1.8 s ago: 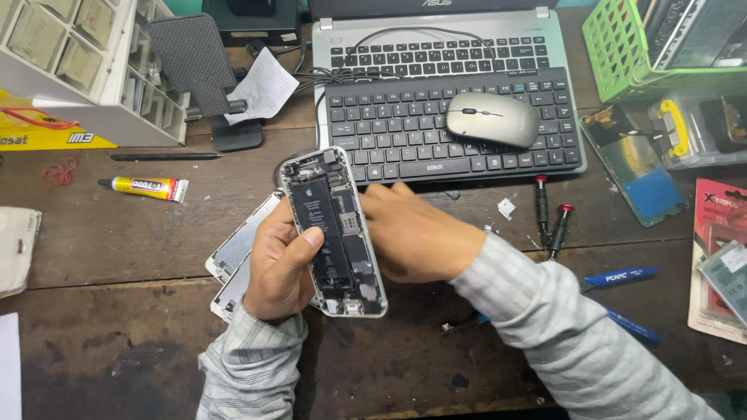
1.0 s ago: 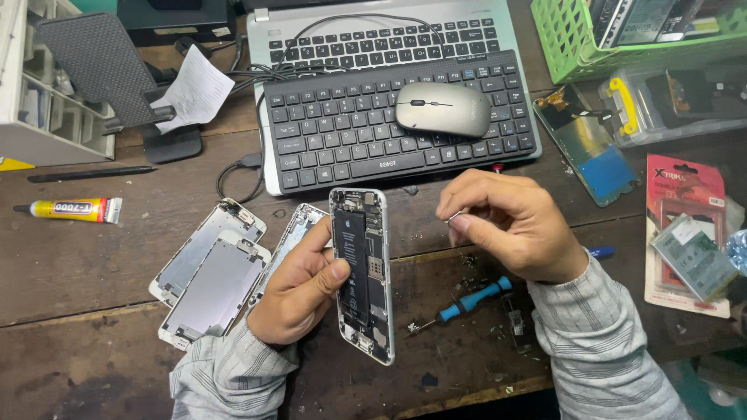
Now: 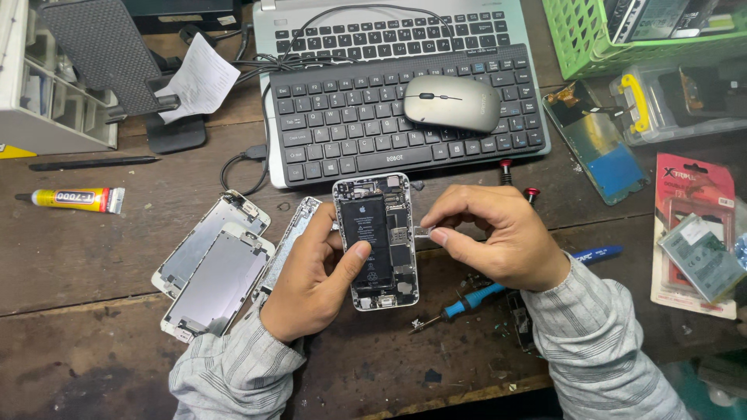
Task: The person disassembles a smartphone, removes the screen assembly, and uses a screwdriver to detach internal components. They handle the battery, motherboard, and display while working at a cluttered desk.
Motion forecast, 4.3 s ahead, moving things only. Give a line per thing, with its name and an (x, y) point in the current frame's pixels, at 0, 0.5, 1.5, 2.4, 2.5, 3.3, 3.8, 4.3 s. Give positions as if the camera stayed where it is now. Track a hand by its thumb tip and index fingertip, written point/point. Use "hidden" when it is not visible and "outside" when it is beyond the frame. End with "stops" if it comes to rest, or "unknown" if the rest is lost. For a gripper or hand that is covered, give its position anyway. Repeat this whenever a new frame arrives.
opened phone body with black battery: (376, 241) (382, 247) (380, 241) (385, 258) (387, 258) (382, 249) (367, 261) (371, 271)
left hand: (368, 245)/(371, 218) (374, 250)/(376, 227) (376, 252)/(364, 216) (382, 277)/(371, 232) (384, 276)/(371, 232) (366, 247)/(366, 218) (355, 271)/(351, 222) (360, 279)/(357, 239)
right hand: (433, 230)/(426, 226) (424, 244)/(423, 222) (422, 251)/(416, 223) (410, 261)/(415, 238) (412, 261)/(421, 240) (392, 278)/(388, 207) (456, 244)/(447, 198) (467, 250)/(464, 246)

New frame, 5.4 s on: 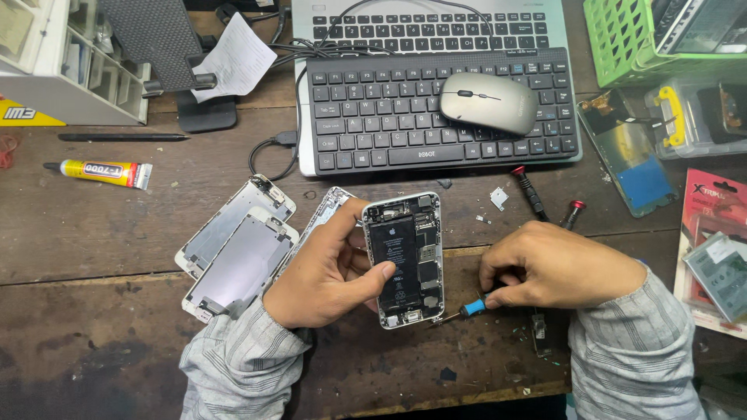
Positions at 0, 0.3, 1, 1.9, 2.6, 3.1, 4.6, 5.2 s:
opened phone body with black battery: (404, 260) (404, 260) (406, 262) (405, 257) (252, 174) (191, 168) (299, 208) (407, 272)
white phone screen assembly: (240, 267) (240, 267) (240, 267) hidden hidden hidden (492, 94) (626, 135)
blue-handled screwdriver: (479, 306) (477, 305) (477, 303) hidden (466, 277) hidden (503, 230) (503, 230)
left hand: (394, 268)/(393, 227) (395, 269)/(392, 233) (397, 271)/(395, 232) (399, 262)/(393, 230) (239, 184)/(201, 149) (182, 182)/(125, 142) (286, 214)/(253, 167) (399, 271)/(390, 227)
right hand: (489, 305)/(495, 297) (489, 304)/(492, 298) (487, 301)/(489, 296) (431, 288)/(430, 235) (443, 270)/(439, 249) (381, 247)/(377, 235) (542, 105)/(543, 111) (679, 173)/(591, 126)

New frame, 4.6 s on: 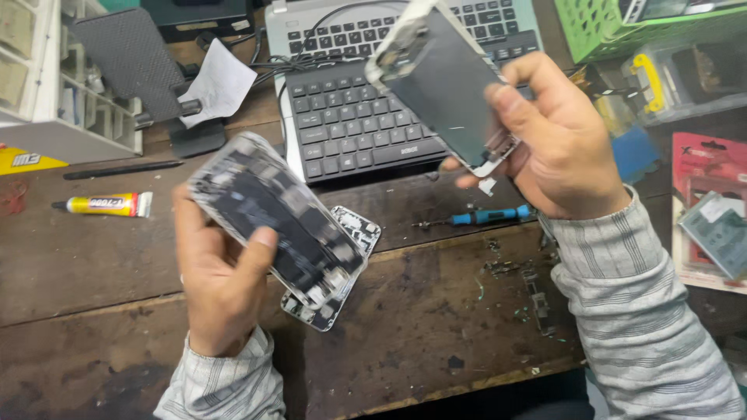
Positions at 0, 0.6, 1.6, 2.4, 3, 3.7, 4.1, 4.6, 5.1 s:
opened phone body with black battery: (278, 219) (395, 269) (402, 281) (419, 311) stops
white phone screen assembly: (447, 87) (580, 108) (504, 131) (506, 144) (433, 223) (408, 218) (400, 201) (407, 209) (415, 214)
left hand: (266, 227)/(231, 187) (389, 269)/(375, 227) (393, 282)/(385, 239) (407, 315)/(400, 254) (394, 225)/(419, 218) (390, 226)/(394, 222) (390, 222)/(373, 224) (392, 226)/(390, 216) (395, 230)/(391, 219)
right hand: (495, 91)/(500, 97) (629, 139)/(543, 105) (531, 138)/(552, 128) (524, 140)/(527, 123) (441, 204)/(439, 225) (431, 245)/(430, 233) (465, 204)/(461, 198) (451, 268)/(433, 259) (451, 265)/(440, 256)

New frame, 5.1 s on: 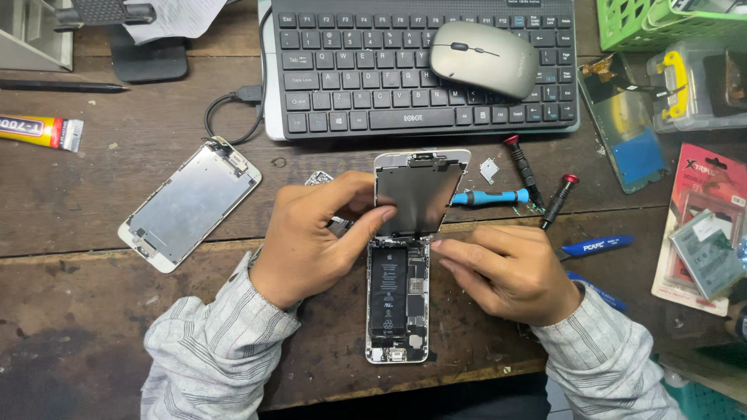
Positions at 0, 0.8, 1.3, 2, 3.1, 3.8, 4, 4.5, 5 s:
white phone screen assembly: (418, 194) (422, 198) (418, 192) (438, 213) (428, 202) (406, 181) (385, 183) (391, 192) (419, 192)
left hand: (391, 210)/(389, 196) (392, 212)/(388, 198) (388, 207)/(386, 193) (399, 223)/(401, 205) (390, 220)/(391, 206) (423, 250)/(383, 167) (415, 242)/(376, 161) (416, 247)/(377, 167) (409, 230)/(383, 169)
right hand: (445, 257)/(436, 245) (432, 256)/(434, 243) (436, 254)/(434, 253) (434, 241)/(448, 245) (430, 242)/(447, 249) (424, 238)/(439, 250) (456, 236)/(458, 220) (427, 267)/(429, 255) (499, 225)/(491, 215)

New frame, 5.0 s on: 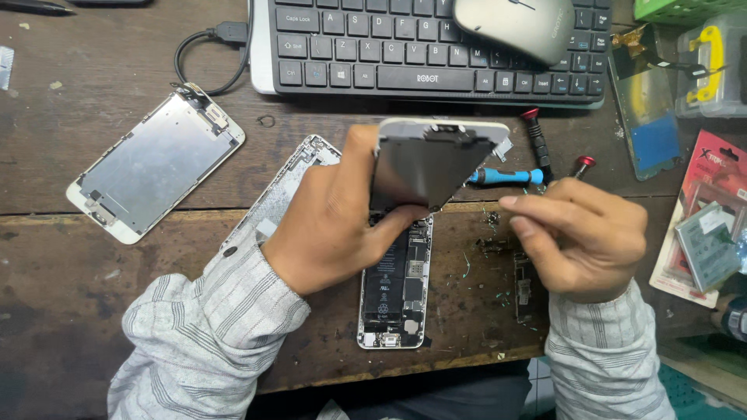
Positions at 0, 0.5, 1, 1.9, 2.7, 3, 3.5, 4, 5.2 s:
white phone screen assembly: (433, 167) (473, 228) (469, 253) (467, 252) (463, 250) (457, 244) (446, 224) (446, 214) (447, 221)
left hand: (416, 209)/(395, 136) (411, 207)/(425, 202) (412, 206)/(417, 221) (404, 208)/(414, 225) (401, 207)/(417, 222) (390, 212)/(418, 217) (409, 216)/(422, 204) (414, 218)/(419, 199) (411, 218)/(428, 173)
right hand: (517, 209)/(510, 197) (458, 245)/(427, 236) (449, 254)/(481, 254) (447, 254)/(476, 255) (443, 262)/(463, 245) (444, 260)/(460, 255) (468, 252)/(451, 245) (480, 258)/(453, 250) (459, 249)/(433, 241)

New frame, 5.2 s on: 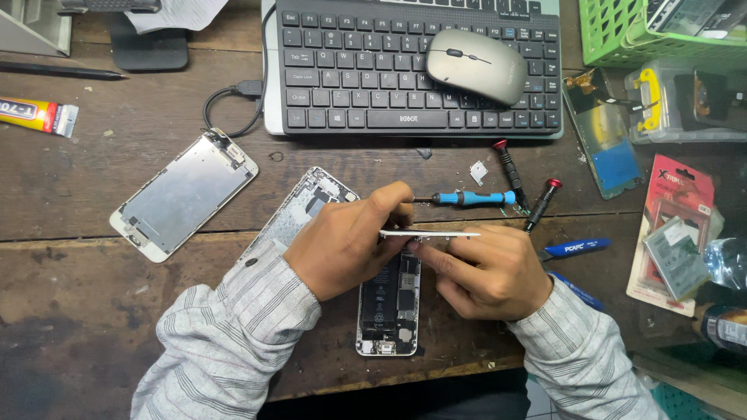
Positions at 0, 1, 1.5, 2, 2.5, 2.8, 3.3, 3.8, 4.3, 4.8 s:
white phone screen assembly: (428, 234) (433, 235) (432, 235) (434, 244) (429, 257) stops
left hand: (399, 234)/(410, 194) (399, 236)/(415, 190) (400, 235)/(417, 191) (399, 236)/(421, 201) (389, 234)/(421, 206) (388, 233)/(422, 204) (387, 227)/(422, 202) (384, 231)/(422, 205) stops
right hand: (440, 258)/(417, 252) (418, 270)/(413, 266) (438, 265)/(417, 256) (426, 263)/(414, 259) (431, 275)/(457, 276) (426, 274)/(456, 277) (425, 280)/(445, 280) (431, 273)/(459, 279) stops

